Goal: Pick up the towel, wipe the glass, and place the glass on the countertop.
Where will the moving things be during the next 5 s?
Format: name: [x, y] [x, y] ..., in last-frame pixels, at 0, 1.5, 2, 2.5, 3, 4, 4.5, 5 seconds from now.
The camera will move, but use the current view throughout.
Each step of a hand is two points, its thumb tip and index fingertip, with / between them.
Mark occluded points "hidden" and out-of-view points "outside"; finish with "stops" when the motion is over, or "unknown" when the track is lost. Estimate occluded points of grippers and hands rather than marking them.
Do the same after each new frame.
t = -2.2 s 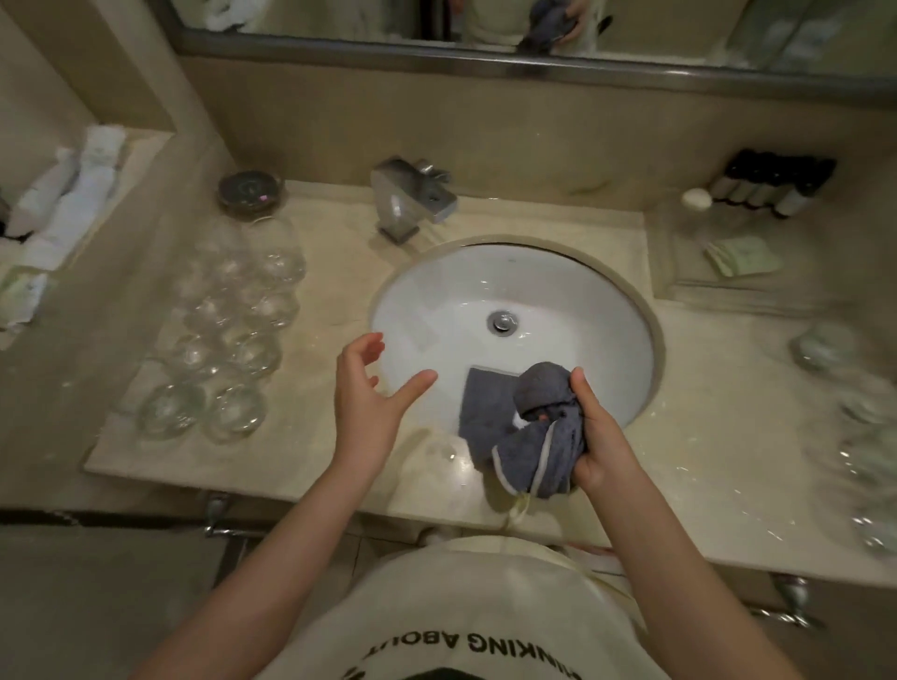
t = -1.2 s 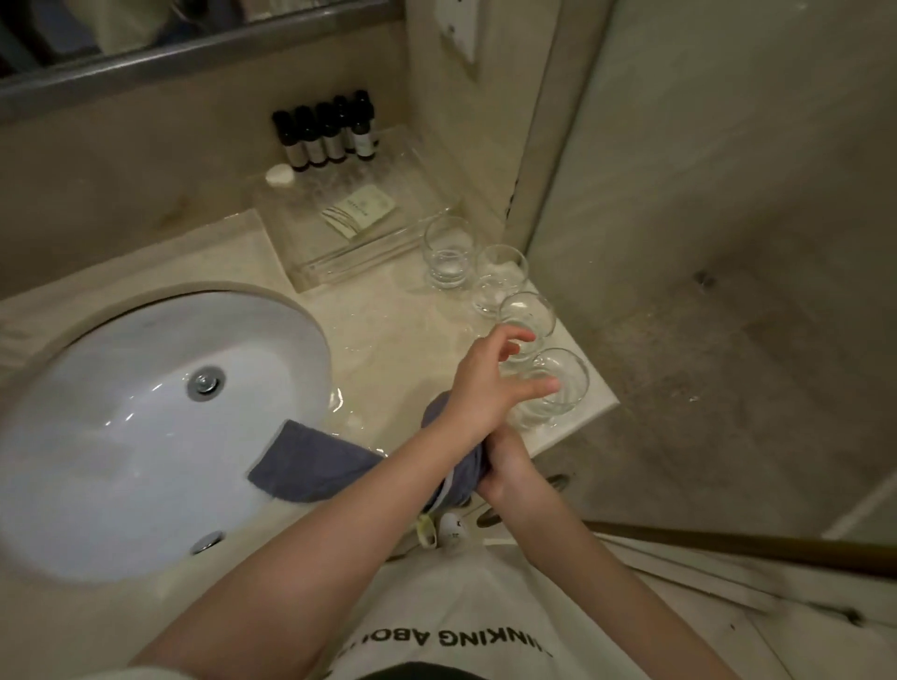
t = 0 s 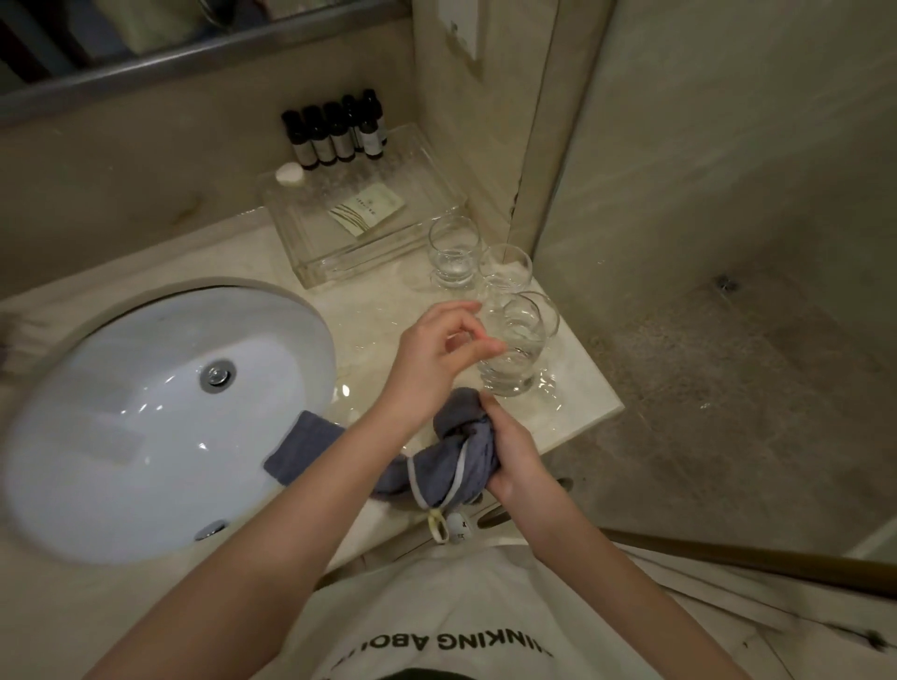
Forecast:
blue-gray towel: [448, 456] [150, 441] [47, 479] outside outside outside outside outside
clear drinking glass: [512, 344] [188, 405] [106, 434] [14, 476] outside outside outside [21, 503]
left hand: [504, 345]/[494, 344] [53, 382]/[100, 365] outside/[30, 419] outside outside outside outside outside
right hand: [473, 388]/[457, 402] [108, 354]/[136, 315] outside/[6, 348] outside outside outside outside outside

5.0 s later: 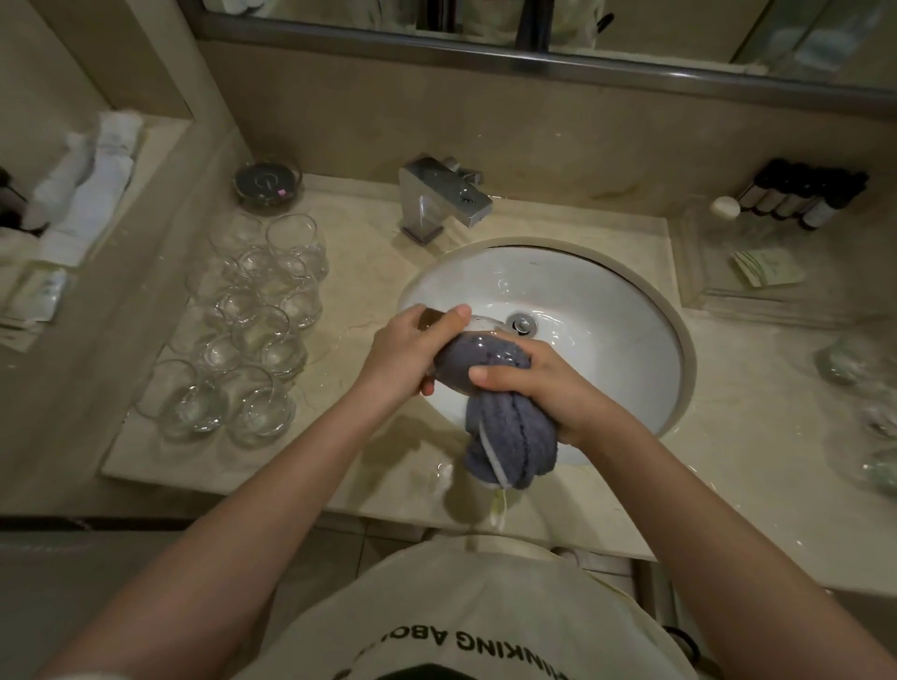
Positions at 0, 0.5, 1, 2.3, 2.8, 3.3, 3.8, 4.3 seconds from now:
blue-gray towel: [502, 409] [493, 404] [487, 404] [470, 421] [482, 411] [483, 412] [482, 422] [517, 399]
clear drinking glass: [467, 355] [463, 351] [457, 352] [439, 350] [450, 344] [441, 355] [415, 387] [371, 307]
left hand: [470, 303]/[448, 336] [446, 290]/[449, 326] [448, 295]/[445, 324] [451, 318]/[446, 303] [449, 288]/[452, 289] [437, 345]/[439, 324] [430, 394]/[430, 381] [389, 319]/[372, 266]
right hand: [467, 380]/[455, 350] [482, 330]/[462, 348] [476, 334]/[452, 347] [460, 355]/[430, 361] [496, 327]/[437, 348] [488, 329]/[439, 359] [470, 337]/[427, 366] [521, 333]/[498, 340]

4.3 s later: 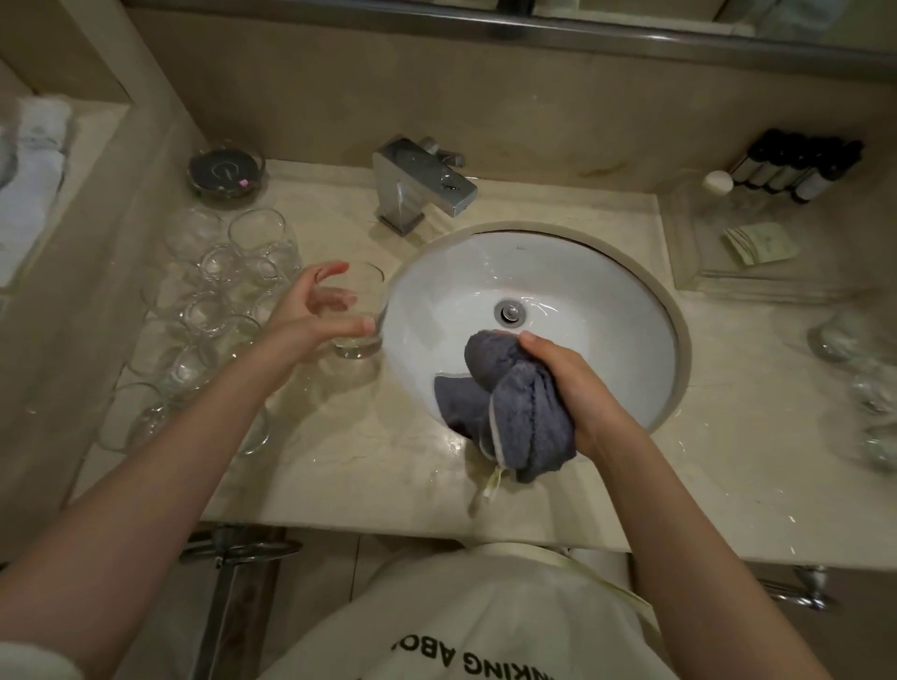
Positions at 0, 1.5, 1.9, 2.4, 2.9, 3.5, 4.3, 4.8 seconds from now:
blue-gray towel: [516, 407] [593, 427] [763, 491] [886, 568] [896, 573] [888, 555] [787, 389] [720, 367]
clear drinking glass: [352, 308] [325, 274] stops
clear drinking glass: [882, 444] [882, 444] [882, 444] [882, 444] [875, 434] [800, 391] [652, 323] [609, 302]
left hand: [373, 328]/[350, 267] [508, 287]/[499, 282] [745, 357]/[736, 360] outside outside outside/[859, 362] [743, 283]/[705, 293] [651, 249]/[639, 282]
right hand: [516, 335]/[493, 344] [613, 373]/[593, 369] [798, 446]/[780, 427] outside outside outside [809, 326]/[840, 283] [751, 295]/[786, 251]

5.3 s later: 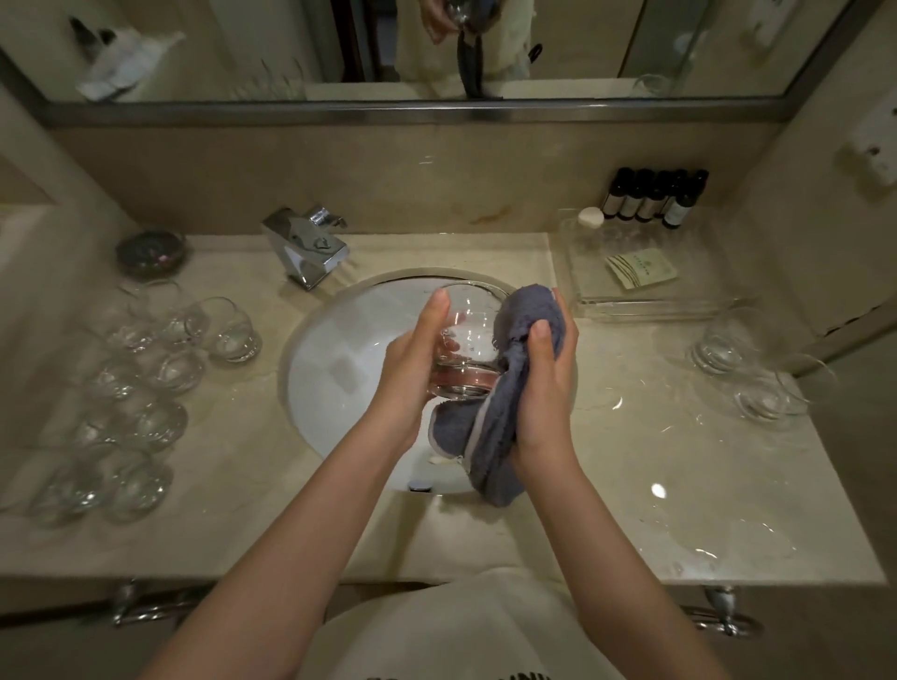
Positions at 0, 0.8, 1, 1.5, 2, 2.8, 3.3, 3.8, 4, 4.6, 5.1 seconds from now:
blue-gray towel: [502, 393] [486, 397] [495, 405] [470, 431] [416, 436] [407, 453] [401, 451] [400, 450] [398, 454] [361, 460] [354, 461]
clear drinking glass: [467, 341] [453, 353] [451, 371] [404, 370] [397, 382] [399, 390] [402, 387] [393, 393] [384, 396] [353, 396] [334, 402]
left hand: [446, 285]/[472, 320] [474, 329]/[465, 332] [457, 352]/[476, 333] [403, 366]/[409, 334] [385, 328]/[377, 355] [391, 343]/[373, 358] [395, 337]/[379, 363] [366, 338]/[360, 369] [364, 355]/[365, 360] [324, 364]/[336, 359] [324, 381]/[315, 361]
right hand: [536, 313]/[551, 287] [516, 328]/[533, 301] [523, 339]/[517, 324] [455, 376]/[447, 359] [407, 375]/[425, 371] [362, 440]/[375, 385] [372, 417]/[379, 378] [380, 392]/[370, 383] [381, 388]/[370, 387] [339, 408]/[346, 393] [337, 386]/[316, 402]

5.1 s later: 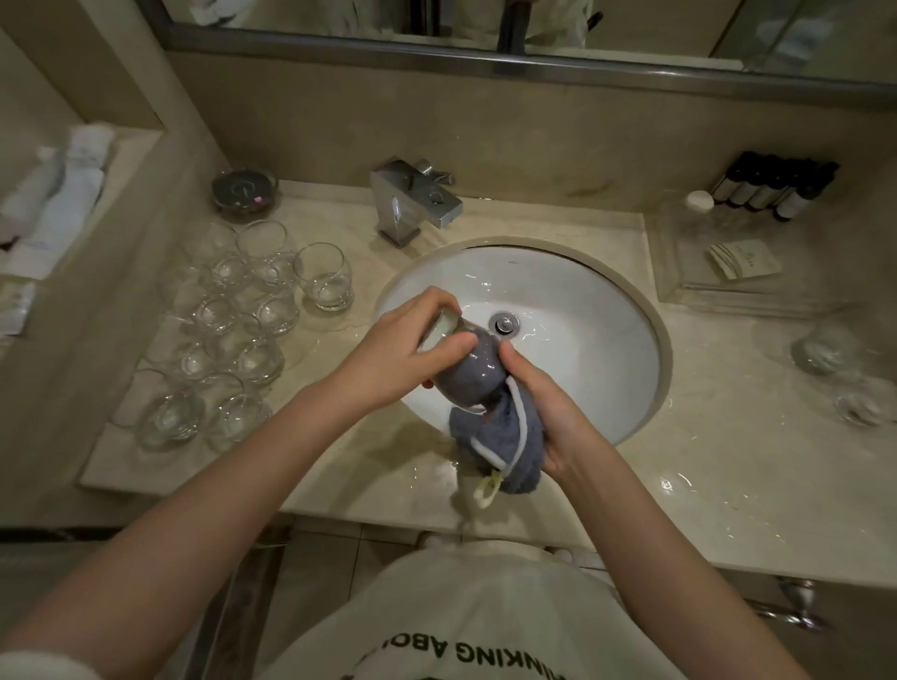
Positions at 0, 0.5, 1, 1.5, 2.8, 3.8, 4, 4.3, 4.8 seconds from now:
blue-gray towel: [498, 415] [481, 413] [464, 411] [465, 408] [489, 402] [524, 408] [530, 409] [606, 429] [769, 484]
clear drinking glass: [462, 358] [447, 355] [428, 348] [411, 359] [331, 336] [319, 329] stops
left hand: [478, 333]/[461, 313] [455, 338]/[447, 312] [446, 346]/[433, 313] [412, 402]/[384, 339] [367, 347]/[310, 319] unknown
right hand: [491, 340]/[455, 355] [476, 341]/[438, 365] [453, 345]/[424, 351] [464, 342]/[433, 355] [527, 351]/[477, 357] unknown

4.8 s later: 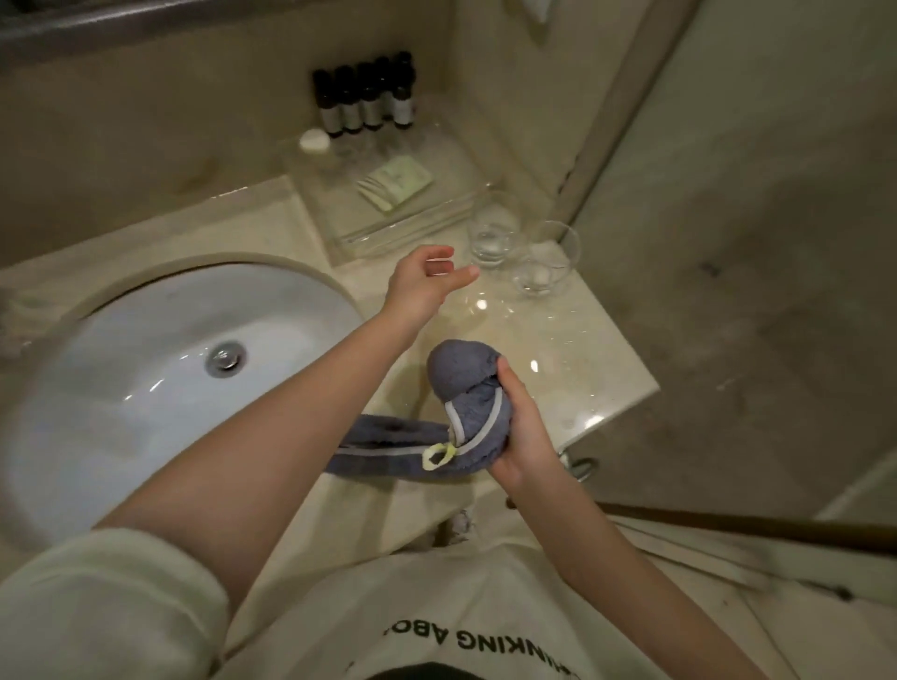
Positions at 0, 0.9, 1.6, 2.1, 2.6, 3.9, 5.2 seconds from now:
blue-gray towel: [462, 414] [507, 401] [372, 376] [273, 385] [268, 395] [232, 431] [81, 601]
clear drinking glass: [493, 230] [484, 232] [312, 324] [227, 359] [218, 360] [160, 411] [72, 486]
left hand: [477, 269]/[454, 255] [512, 247]/[476, 200] [321, 323]/[295, 289] [172, 333]/[244, 337] [201, 351]/[208, 330] [44, 425]/[152, 398] outside/[17, 414]
right hand: [498, 366]/[457, 370] [541, 344]/[508, 350] [372, 322]/[385, 288] [235, 355]/[273, 292] [218, 357]/[282, 298] [202, 381]/[248, 329] outside/[49, 501]

